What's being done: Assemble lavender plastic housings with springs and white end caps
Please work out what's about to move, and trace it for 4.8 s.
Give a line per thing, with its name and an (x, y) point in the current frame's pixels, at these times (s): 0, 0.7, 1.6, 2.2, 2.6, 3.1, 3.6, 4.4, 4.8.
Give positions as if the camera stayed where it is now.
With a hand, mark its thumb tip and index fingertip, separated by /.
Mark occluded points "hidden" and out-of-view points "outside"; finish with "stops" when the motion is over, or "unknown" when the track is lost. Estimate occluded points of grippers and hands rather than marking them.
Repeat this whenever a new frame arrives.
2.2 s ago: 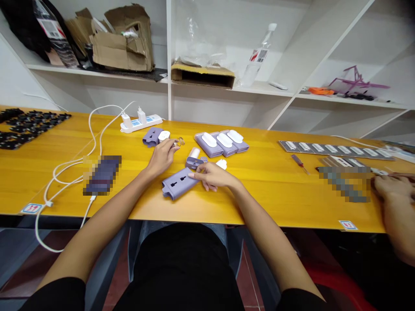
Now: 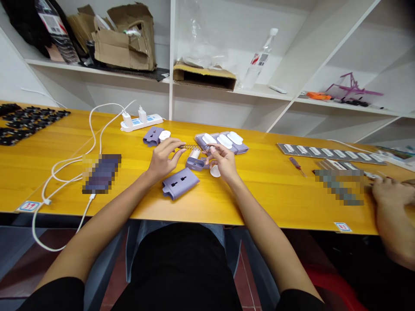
metal coil spring: (195, 148) (192, 146) (189, 133) (193, 152) (198, 155) (206, 158) (209, 154) (200, 154) (199, 154)
short lavender housing cap: (194, 163) (194, 163) (194, 163) (194, 163) (194, 163) (195, 164) (187, 155) stops
left hand: (184, 150)/(186, 146) (182, 150)/(182, 146) (176, 142)/(174, 140) (184, 152)/(186, 149) (188, 156)/(188, 154) (190, 164)/(194, 165) (180, 157)/(183, 157) (189, 161)/(191, 157) (190, 161)/(191, 156)
right hand: (210, 147)/(208, 146) (207, 150)/(210, 143) (208, 151)/(212, 147) (203, 155)/(201, 148) (206, 150)/(209, 146) (221, 140)/(219, 144) (225, 137)/(218, 144) (209, 150)/(208, 150) (206, 153)/(206, 152)

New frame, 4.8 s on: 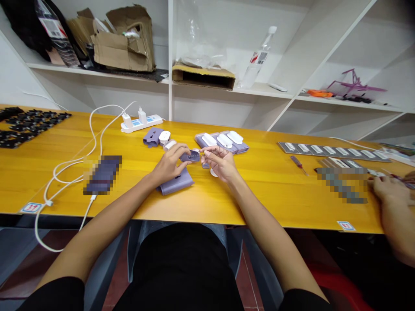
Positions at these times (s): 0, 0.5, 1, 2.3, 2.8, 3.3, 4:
metal coil spring: (198, 154) (198, 154) (198, 136) (199, 136) (199, 136) (191, 158) (195, 160)
short lavender housing cap: (189, 156) (188, 158) (185, 152) (184, 152) (184, 153) (181, 160) (181, 159)
small lavender insert plate: (205, 165) (204, 163) (203, 161) (201, 169) (210, 155) (215, 155) (210, 159)
left hand: (190, 161)/(191, 156) (190, 160)/(195, 153) (184, 152)/(185, 147) (184, 153)/(185, 148) (185, 153)/(186, 147) (185, 155)/(186, 152) (185, 149)/(182, 147)
right hand: (205, 152)/(206, 152) (203, 156)/(202, 151) (203, 163)/(202, 164) (205, 173)/(201, 168) (203, 156)/(204, 153) (217, 147)/(210, 145) (198, 162)/(200, 160)

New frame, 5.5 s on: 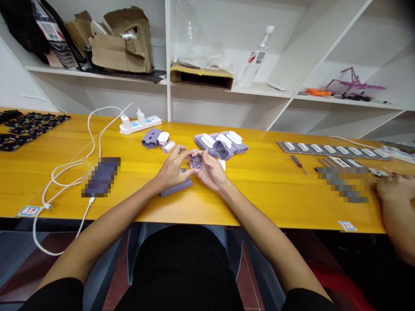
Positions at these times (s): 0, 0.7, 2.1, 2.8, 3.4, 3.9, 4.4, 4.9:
short lavender housing cap: (219, 150) (218, 149) (234, 154) (229, 154) (229, 150) (226, 150) (232, 155) (233, 155)
small lavender insert plate: (196, 162) (195, 164) (184, 156) (189, 161) stops
left hand: (196, 169)/(196, 156) (193, 165)/(198, 159) (190, 158)/(191, 152) (197, 166)/(196, 158) (195, 164)/(196, 160) (191, 162)/(191, 163) stops
right hand: (203, 149)/(195, 156) (202, 149)/(193, 158) (202, 153)/(204, 153) (199, 157)/(199, 159) (202, 155)/(200, 159) (200, 158)/(198, 161) (197, 160)/(196, 159) (198, 161)/(197, 160)

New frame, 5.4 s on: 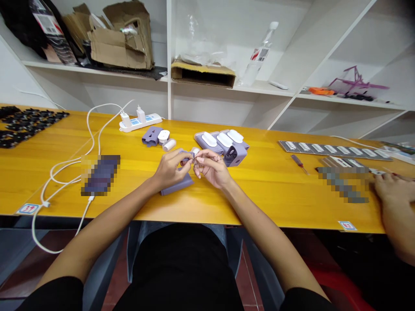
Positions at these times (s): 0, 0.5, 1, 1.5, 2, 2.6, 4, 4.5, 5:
short lavender housing cap: (235, 155) (234, 153) (238, 155) (239, 156) (238, 161) (241, 160) (242, 162) (235, 176) (231, 181)
small lavender insert plate: (187, 161) (188, 161) (187, 162) (188, 162) (186, 161) (188, 155) (190, 152) (194, 157) (194, 157)
left hand: (191, 161)/(193, 161) (192, 161)/(193, 162) (191, 162)/(192, 162) (193, 163)/(193, 162) (191, 161)/(192, 161) (189, 158)/(195, 147) (193, 160)/(192, 147) (192, 161)/(196, 153) (194, 162)/(192, 156)
right hand: (198, 160)/(198, 158) (197, 161)/(199, 161) (198, 163)/(196, 163) (198, 165)/(196, 166) (195, 166)/(194, 162) (200, 160)/(200, 157) (198, 160)/(199, 158) (194, 162)/(196, 157) (193, 166)/(195, 158)

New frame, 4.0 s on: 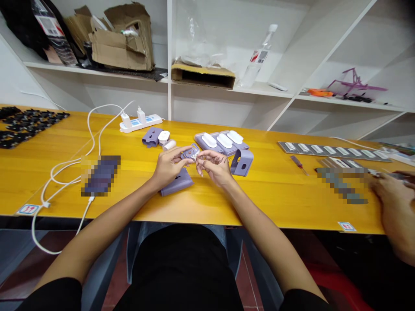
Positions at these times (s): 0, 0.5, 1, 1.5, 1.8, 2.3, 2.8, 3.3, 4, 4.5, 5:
metal coil spring: (215, 160) (211, 164) (209, 164) (209, 164) (211, 164) (210, 164) (210, 165) (205, 167) (198, 174) stops
short lavender housing cap: (242, 162) (235, 176) (231, 181) (231, 180) (236, 176) (234, 176) (233, 175) (225, 181) (202, 199) (207, 198) (205, 201)
left hand: (193, 161)/(193, 148) (192, 162)/(196, 153) (194, 163)/(192, 157) (193, 165)/(196, 148) (193, 165)/(195, 147) (195, 166)/(196, 152) (194, 167)/(199, 162) (190, 164)/(196, 160) (188, 165)/(194, 157) stops
right hand: (198, 161)/(199, 158) (194, 163)/(196, 157) (193, 167)/(195, 159) (193, 166)/(195, 159) (195, 163)/(197, 157) (193, 165)/(194, 160) (193, 166)/(194, 161) (191, 167)/(192, 160) (190, 169)/(190, 163) stops

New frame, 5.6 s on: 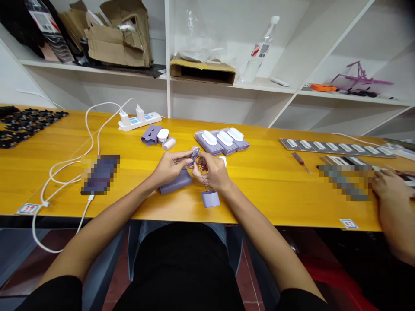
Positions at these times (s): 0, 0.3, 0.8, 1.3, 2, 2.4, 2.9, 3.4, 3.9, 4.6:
short lavender housing cap: (210, 199) (208, 199) (205, 201) (206, 202) (200, 203) stops

